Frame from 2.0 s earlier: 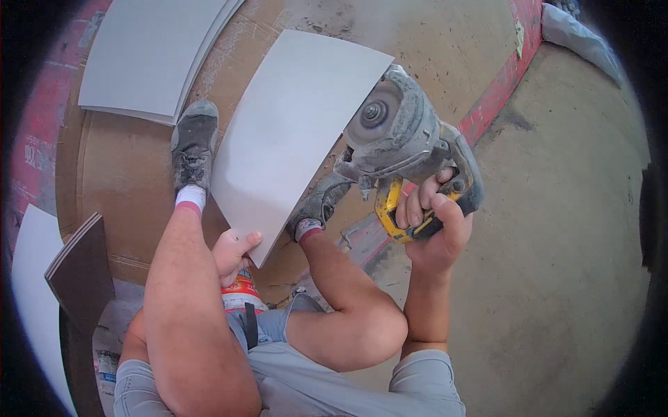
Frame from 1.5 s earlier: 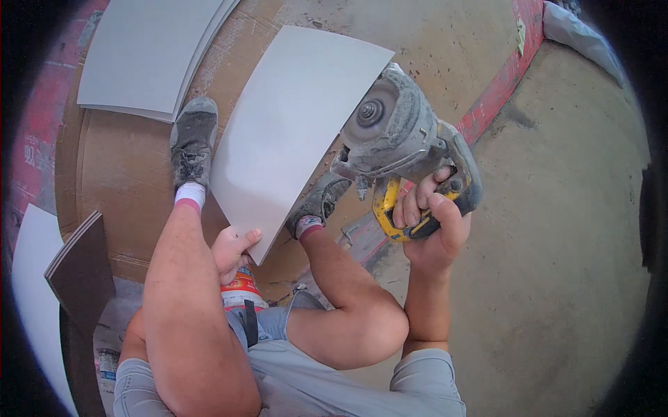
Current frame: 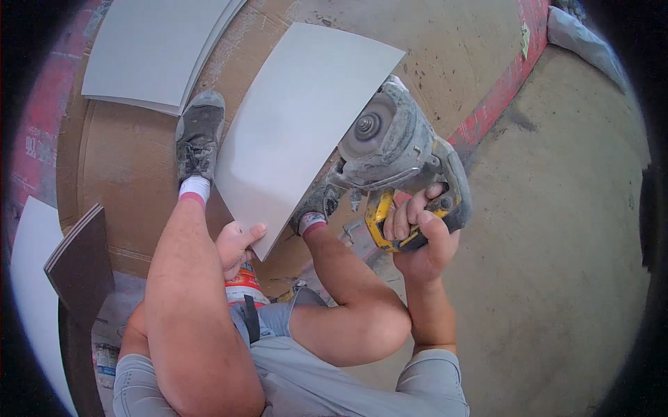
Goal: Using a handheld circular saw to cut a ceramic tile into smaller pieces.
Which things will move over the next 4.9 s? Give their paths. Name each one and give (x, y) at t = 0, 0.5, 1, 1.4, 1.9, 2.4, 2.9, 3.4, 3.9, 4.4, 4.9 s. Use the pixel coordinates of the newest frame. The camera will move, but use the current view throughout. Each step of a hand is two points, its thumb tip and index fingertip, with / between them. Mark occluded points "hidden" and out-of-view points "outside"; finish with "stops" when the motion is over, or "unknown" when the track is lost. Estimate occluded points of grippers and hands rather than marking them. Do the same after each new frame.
gray and yellow circular saw: (401, 163) (388, 167) (387, 181) (382, 186) (372, 194) (358, 198) (360, 205) (356, 213) (357, 216) (345, 224) (349, 224)
white ceramic tile: (295, 124) (293, 123) (294, 128) (294, 130) (292, 134) (287, 136) (290, 138) (290, 142) (294, 142) (289, 149) (292, 136)
right hand: (428, 218)/(431, 189) (415, 224)/(419, 194) (410, 236)/(414, 208) (405, 239)/(409, 213) (395, 246)/(399, 219) (380, 248)/(389, 222) (380, 254)/(388, 229) (377, 260)/(382, 236) (376, 263)/(382, 239) (365, 268)/(370, 246) (368, 270)/(373, 248)

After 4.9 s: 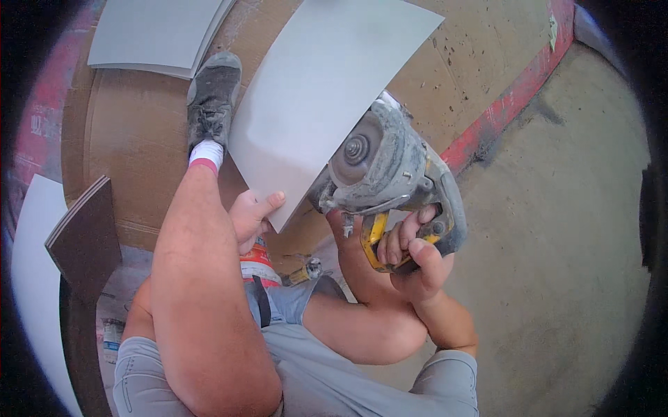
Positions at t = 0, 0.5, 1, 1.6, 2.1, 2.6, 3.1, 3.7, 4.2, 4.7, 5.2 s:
gray and yellow circular saw: (394, 181) (478, 151) (488, 124) (423, 105) (423, 105) (423, 105) (423, 105) (470, 105) (566, 162) (563, 120) (557, 94)
white ceramic tile: (316, 90) (367, 73) (519, 79) (628, 147) (536, 113) (562, 93) (502, 28) outside (456, 10) outside outside
left hand: (279, 194)/(286, 192) (339, 147)/(337, 161) (514, 128)/(499, 169) (616, 286)/(613, 250) (462, 222)/(448, 189) (491, 192)/(525, 138) (450, 127)/(503, 76) (366, 100)/(445, 37) (365, 149)/(456, 86) (339, 128)/(427, 71) (342, 124)/(431, 72)
right hand: (419, 244)/(424, 215) (518, 167)/(509, 154) (517, 126)/(512, 126) (539, 136)/(524, 106) (540, 157)/(524, 132) (561, 117)/(547, 106) (553, 103)/(546, 101) (508, 112)/(500, 108) (591, 203)/(583, 181) (584, 173)/(581, 158) (583, 145)/(577, 127)

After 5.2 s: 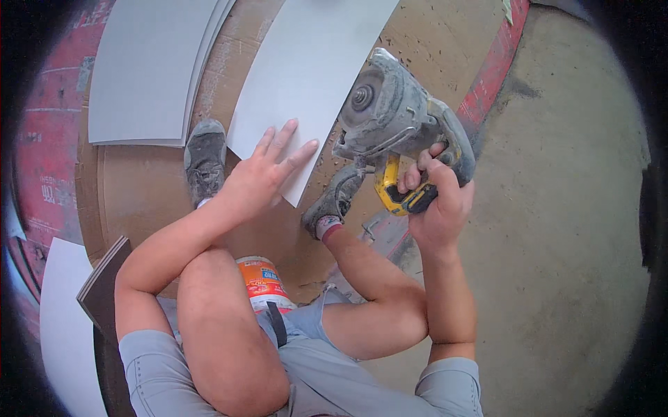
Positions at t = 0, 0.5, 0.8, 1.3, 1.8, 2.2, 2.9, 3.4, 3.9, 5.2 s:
gray and yellow circular saw: (401, 130) (370, 133) (359, 134) (346, 136) (332, 140) (326, 143) (317, 165) (318, 162) (315, 162) (299, 182)
white ceramic tile: (303, 75) (283, 79) (277, 81) (268, 85) (262, 86) (259, 87) (256, 99) (260, 96) (261, 92) (252, 100)
left hand: (270, 192)/(313, 144) (255, 193)/(294, 146) unknown
right hand: (435, 165)/(433, 148) (407, 166)/(407, 152) (393, 167)/(396, 154) (379, 175)/(384, 158) (366, 182)/(371, 163) (361, 186)/(366, 167) (348, 207)/(354, 189) (350, 202)/(355, 184) (345, 201)/(350, 183) (325, 223)/(331, 205)

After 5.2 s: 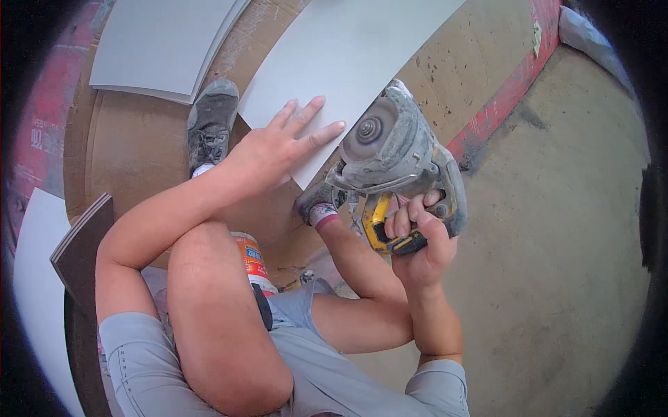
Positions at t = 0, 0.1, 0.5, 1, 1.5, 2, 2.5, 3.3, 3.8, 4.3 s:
gray and yellow circular saw: (399, 165) (397, 166) (385, 165) (373, 166) (365, 172) (353, 181) (351, 179) (335, 187) (331, 194) (323, 196)
white ceramic tile: (340, 57) (339, 58) (332, 61) (324, 61) (321, 62) (312, 69) (312, 64) (302, 72) (301, 76) (297, 75)
left hand: (282, 163)/(337, 124) (281, 164)/(337, 125) (278, 162)/(331, 124) (274, 158)/(325, 122) (274, 158)/(323, 123) (270, 160)/(316, 129) (273, 153)/(316, 123) (263, 161)/(309, 126) (261, 168)/(307, 130) (259, 165)/(303, 130)
right hand: (425, 217)/(429, 199) (424, 218)/(428, 200) (414, 215)/(418, 197) (401, 220)/(405, 199) (393, 225)/(397, 205) (380, 233)/(385, 213) (379, 231)/(383, 211) (363, 238)/(367, 218) (356, 242)/(362, 223) (349, 247)/(354, 228)

